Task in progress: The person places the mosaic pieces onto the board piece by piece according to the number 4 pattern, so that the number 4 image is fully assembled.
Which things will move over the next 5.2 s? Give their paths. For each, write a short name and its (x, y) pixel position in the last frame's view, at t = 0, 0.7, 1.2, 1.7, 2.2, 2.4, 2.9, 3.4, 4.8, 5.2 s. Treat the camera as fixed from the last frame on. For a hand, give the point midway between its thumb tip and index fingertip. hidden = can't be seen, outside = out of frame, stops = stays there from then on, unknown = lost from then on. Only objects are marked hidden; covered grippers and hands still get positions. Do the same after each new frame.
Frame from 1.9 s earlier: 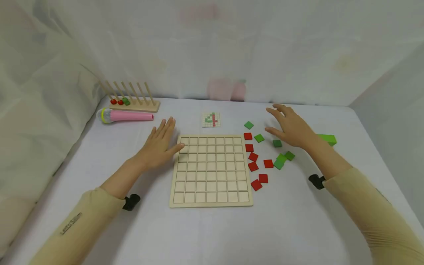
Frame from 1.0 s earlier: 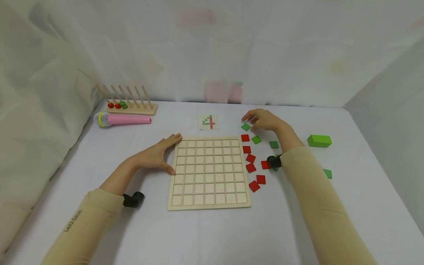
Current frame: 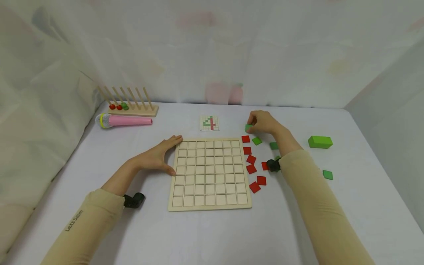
dark green square tile: (248, 128) (226, 130) (218, 140) (218, 144) stops
right hand: (244, 128) (221, 128) (213, 138) (211, 141) (211, 142) (211, 142) (221, 136) (243, 130) (269, 147) (269, 146)

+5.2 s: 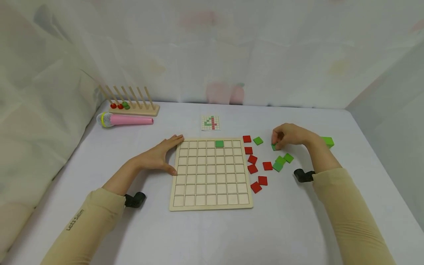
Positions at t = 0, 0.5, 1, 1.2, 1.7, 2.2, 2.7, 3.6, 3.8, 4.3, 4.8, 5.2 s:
dark green square tile: (274, 146) (276, 147) (269, 143) (257, 137) (233, 136) (218, 140) (212, 146) (211, 151) stops
right hand: (272, 146) (272, 148) (265, 143) (253, 138) (229, 135) (215, 138) (205, 143) (205, 150) (205, 150) (206, 148) (224, 134) (245, 131)

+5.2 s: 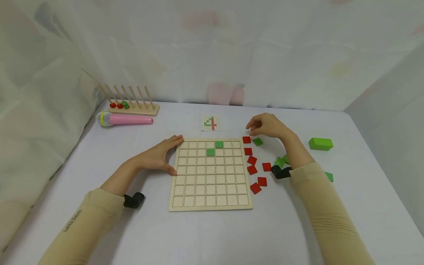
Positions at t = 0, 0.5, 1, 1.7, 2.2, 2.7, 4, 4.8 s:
light green square tile: (258, 141) (258, 141) (258, 141) (258, 141) (260, 140) (249, 136) (206, 149) (201, 159)
right hand: (245, 132) (253, 136) (254, 141) (254, 143) (257, 141) (245, 134) (200, 148) (195, 158)

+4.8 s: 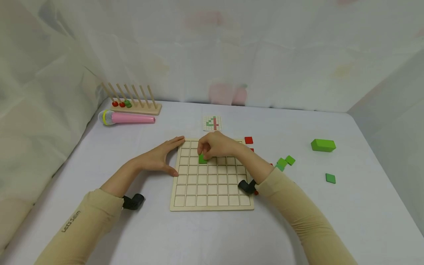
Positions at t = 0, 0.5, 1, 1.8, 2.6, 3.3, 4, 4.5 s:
right hand: (197, 158) (197, 159) (197, 159) (207, 146) (256, 139) (284, 156) (285, 162) (285, 161)

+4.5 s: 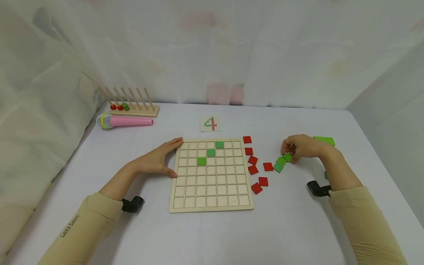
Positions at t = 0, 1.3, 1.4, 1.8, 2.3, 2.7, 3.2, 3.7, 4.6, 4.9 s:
light green square tile: (288, 158) (250, 141) (244, 142) (225, 144) (207, 149) (195, 157) (192, 169) stops
right hand: (283, 160) (244, 142) (239, 142) (219, 144) (200, 150) (189, 159) (185, 167) (184, 170) (202, 152) (227, 147)

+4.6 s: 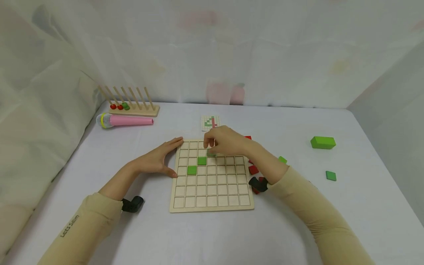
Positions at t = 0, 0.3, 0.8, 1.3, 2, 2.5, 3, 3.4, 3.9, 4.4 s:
dark green square tile: (279, 167) (279, 167) (279, 167) (279, 167) (279, 167) (279, 167) (279, 167) (270, 166) (238, 164) (216, 165)
right hand: (203, 152) (227, 147) (259, 150) (271, 161) (274, 168) (275, 169) (276, 168) (266, 166) (234, 166) (211, 166)

